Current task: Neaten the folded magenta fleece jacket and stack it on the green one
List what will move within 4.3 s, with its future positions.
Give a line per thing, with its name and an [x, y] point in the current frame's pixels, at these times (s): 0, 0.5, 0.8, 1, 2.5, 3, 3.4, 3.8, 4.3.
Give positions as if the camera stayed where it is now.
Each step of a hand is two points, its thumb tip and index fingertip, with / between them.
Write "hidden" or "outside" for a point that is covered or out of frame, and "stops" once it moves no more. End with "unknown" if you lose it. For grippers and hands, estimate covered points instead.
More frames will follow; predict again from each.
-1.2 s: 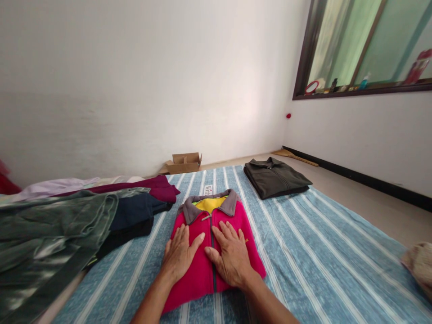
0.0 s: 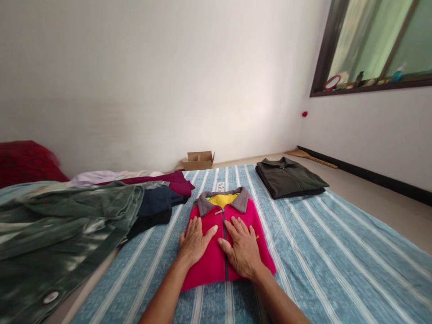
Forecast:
folded magenta fleece jacket: [224, 236] [224, 236] [224, 236] [224, 236] [221, 239] [222, 238] [222, 231] [271, 224] [353, 225]
left hand: [212, 229]/[198, 219] [216, 214]/[197, 206] [217, 216]/[198, 210] [217, 216]/[199, 210] [194, 221]/[190, 228] unknown

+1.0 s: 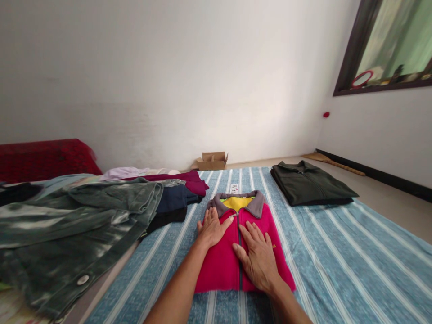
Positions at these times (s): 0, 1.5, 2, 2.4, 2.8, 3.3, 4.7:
folded magenta fleece jacket: [239, 241] [236, 242] [238, 241] [238, 234] [293, 233] [398, 247] [398, 251]
left hand: [232, 217]/[214, 209] [209, 220]/[205, 227] unknown

